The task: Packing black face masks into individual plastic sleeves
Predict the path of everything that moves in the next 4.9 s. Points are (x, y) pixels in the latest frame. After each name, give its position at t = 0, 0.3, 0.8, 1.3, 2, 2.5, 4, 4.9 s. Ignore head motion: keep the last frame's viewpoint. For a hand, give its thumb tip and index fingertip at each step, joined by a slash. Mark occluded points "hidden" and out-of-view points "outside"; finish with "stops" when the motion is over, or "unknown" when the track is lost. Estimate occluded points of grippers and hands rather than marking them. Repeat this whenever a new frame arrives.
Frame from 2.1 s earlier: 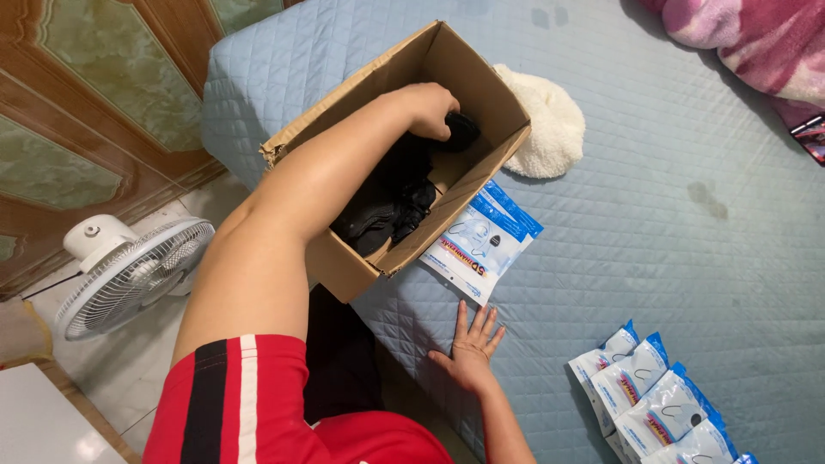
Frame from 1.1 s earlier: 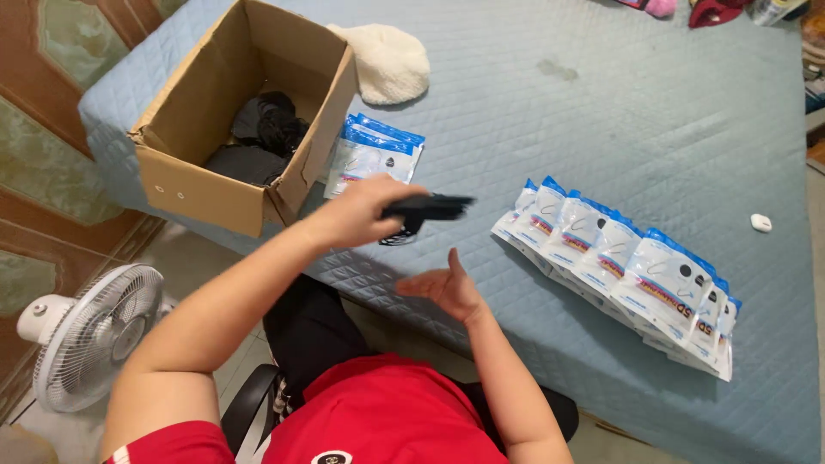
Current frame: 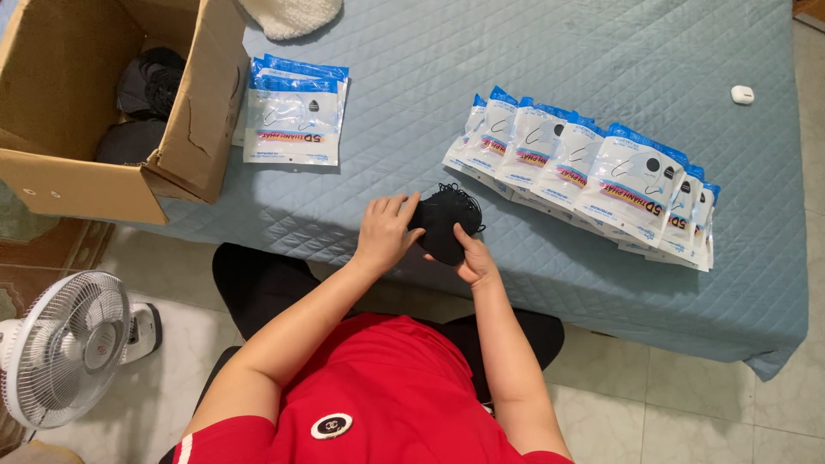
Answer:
stack of black face masks: (445, 226) (444, 225) (453, 220) (464, 209) (460, 208) (461, 209) (455, 217) (457, 216)
black face mask: hidden hidden (428, 208) (376, 181) (391, 191) (390, 184) hidden hidden
left hand: (420, 229)/(418, 198) (418, 231)/(417, 211) (410, 217)/(410, 189) (357, 192)/(353, 173) (413, 224)/(419, 236) (402, 209)/(402, 194) (432, 214)/(425, 187) (370, 198)/(368, 184)
right hand: (454, 224)/(443, 217) (453, 224)/(440, 219) (470, 216)/(451, 213) (472, 213)/(465, 204) (464, 216)/(459, 202) (464, 217)/(457, 204) (460, 225)/(461, 206) (473, 218)/(463, 213)

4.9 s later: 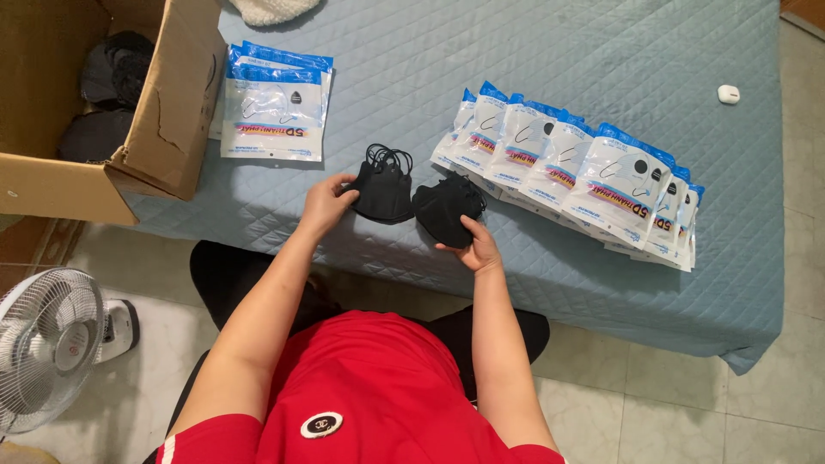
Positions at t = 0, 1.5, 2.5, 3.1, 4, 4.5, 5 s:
black face mask: (382, 192) (383, 214) hidden hidden hidden hidden hidden
black face mask: hidden (397, 180) (387, 187) (381, 174) hidden hidden hidden
black face mask: hidden hidden hidden (422, 207) (374, 191) (377, 203) (377, 203)
left hand: (357, 193)/(355, 178) (368, 180)/(367, 172) (392, 196)/(385, 181) (394, 194)/(392, 186) (363, 194)/(352, 175) (401, 218)/(396, 203) (372, 181)/(369, 170)
right hand: (462, 215)/(452, 210) (462, 218)/(454, 214) (446, 224)/(445, 212) (456, 219)/(450, 211) (452, 227)/(453, 211) (444, 224)/(447, 211) (458, 220)/(459, 211)

